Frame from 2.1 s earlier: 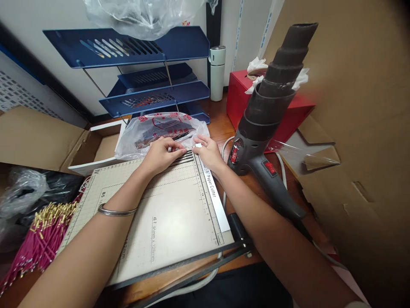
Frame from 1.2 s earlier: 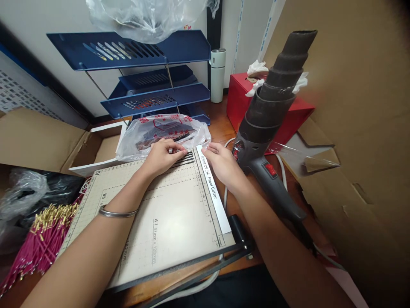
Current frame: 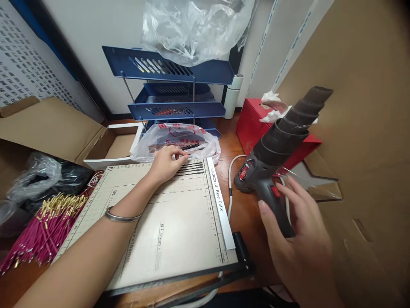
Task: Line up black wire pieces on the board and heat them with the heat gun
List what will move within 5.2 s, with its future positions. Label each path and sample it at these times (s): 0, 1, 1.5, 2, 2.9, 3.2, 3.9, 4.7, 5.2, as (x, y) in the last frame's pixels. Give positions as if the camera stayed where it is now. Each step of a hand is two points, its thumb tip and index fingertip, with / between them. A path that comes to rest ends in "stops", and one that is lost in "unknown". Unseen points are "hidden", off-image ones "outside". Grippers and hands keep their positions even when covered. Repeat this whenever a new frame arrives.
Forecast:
dark gray heat gun: (268, 157) (284, 143) (308, 63) (277, 66) (264, 71) (262, 76) (258, 80) stops
right hand: (261, 200)/(267, 184) (256, 138)/(237, 142) (257, 88)/(253, 77) (250, 82)/(250, 79) (237, 89)/(248, 77) (234, 92)/(240, 74) (228, 96)/(236, 80) (232, 95)/(241, 82) (230, 94)/(241, 80)

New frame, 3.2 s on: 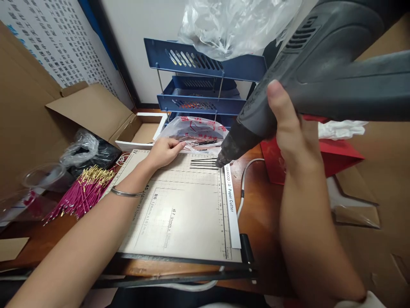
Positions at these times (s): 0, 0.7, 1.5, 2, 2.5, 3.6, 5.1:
dark gray heat gun: (304, 73) (298, 77) (297, 76) (296, 78) (293, 80) (295, 75) (293, 76)
left hand: (185, 143)/(170, 153) (183, 142)/(167, 150) (170, 133)/(153, 141) (171, 133)/(154, 141) (170, 137)/(154, 147) (163, 147)/(154, 153) (207, 186)/(204, 167)
right hand: (270, 88)/(280, 69) (262, 92)/(272, 76) (266, 91)/(278, 78) (264, 91)/(277, 76) (266, 92)/(274, 74) (266, 93)/(273, 72) (268, 92)/(273, 78)

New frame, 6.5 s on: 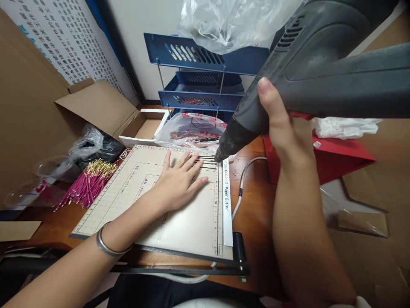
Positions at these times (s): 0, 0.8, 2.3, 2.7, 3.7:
bunch of black wire pieces: (204, 161) (204, 161) (202, 169) (202, 171) (200, 174)
left hand: (208, 177)/(203, 161) (210, 179)/(208, 165) (200, 158)/(193, 144) (197, 161)/(191, 141) (198, 165)/(192, 146)
right hand: (261, 88)/(272, 70) (264, 87)/(281, 68) (265, 83)/(276, 70) (262, 86)/(273, 69) (261, 90)/(267, 71)

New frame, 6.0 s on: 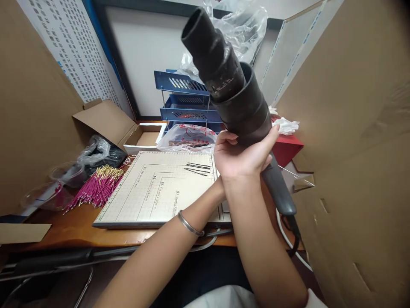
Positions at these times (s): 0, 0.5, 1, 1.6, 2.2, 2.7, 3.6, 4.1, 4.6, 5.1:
dark gray heat gun: (261, 124) (261, 139) (266, 153) (265, 153) (262, 150) (260, 153) stops

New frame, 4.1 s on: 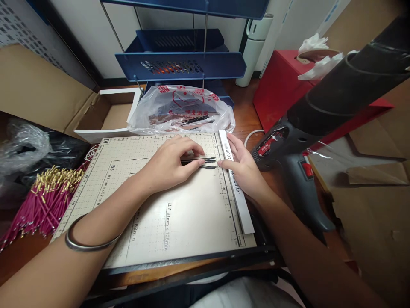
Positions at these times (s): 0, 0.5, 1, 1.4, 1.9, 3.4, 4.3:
bunch of black wire pieces: (199, 161) (199, 161) (200, 161) (203, 163) (204, 165) (118, 126) hidden
left hand: (203, 160)/(202, 159) (202, 160)/(200, 158) (201, 159)/(200, 157) (193, 166)/(194, 170) (191, 166)/(194, 171) (111, 128)/(120, 129) unknown
right hand: (216, 161)/(221, 130) (215, 164)/(222, 131) (218, 162)/(222, 131) (220, 160)/(225, 130) (217, 162)/(225, 132) (217, 151)/(225, 136) (223, 149)/(226, 133)

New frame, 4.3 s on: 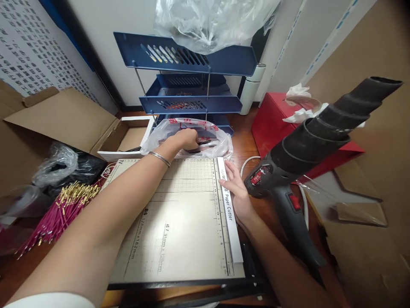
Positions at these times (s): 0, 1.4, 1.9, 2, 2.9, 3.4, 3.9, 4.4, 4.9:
bunch of black wire pieces: hidden (201, 182) (193, 191) (193, 191) (193, 191) (193, 191) (193, 191) (193, 191) (198, 190)
right hand: (219, 178)/(223, 160) (218, 175)/(223, 161) (219, 176)/(223, 161) (219, 176)/(223, 162) (217, 176)/(222, 161) (218, 175)/(222, 161) (218, 175)/(223, 160) (217, 174)/(223, 161) (212, 182)/(215, 170)

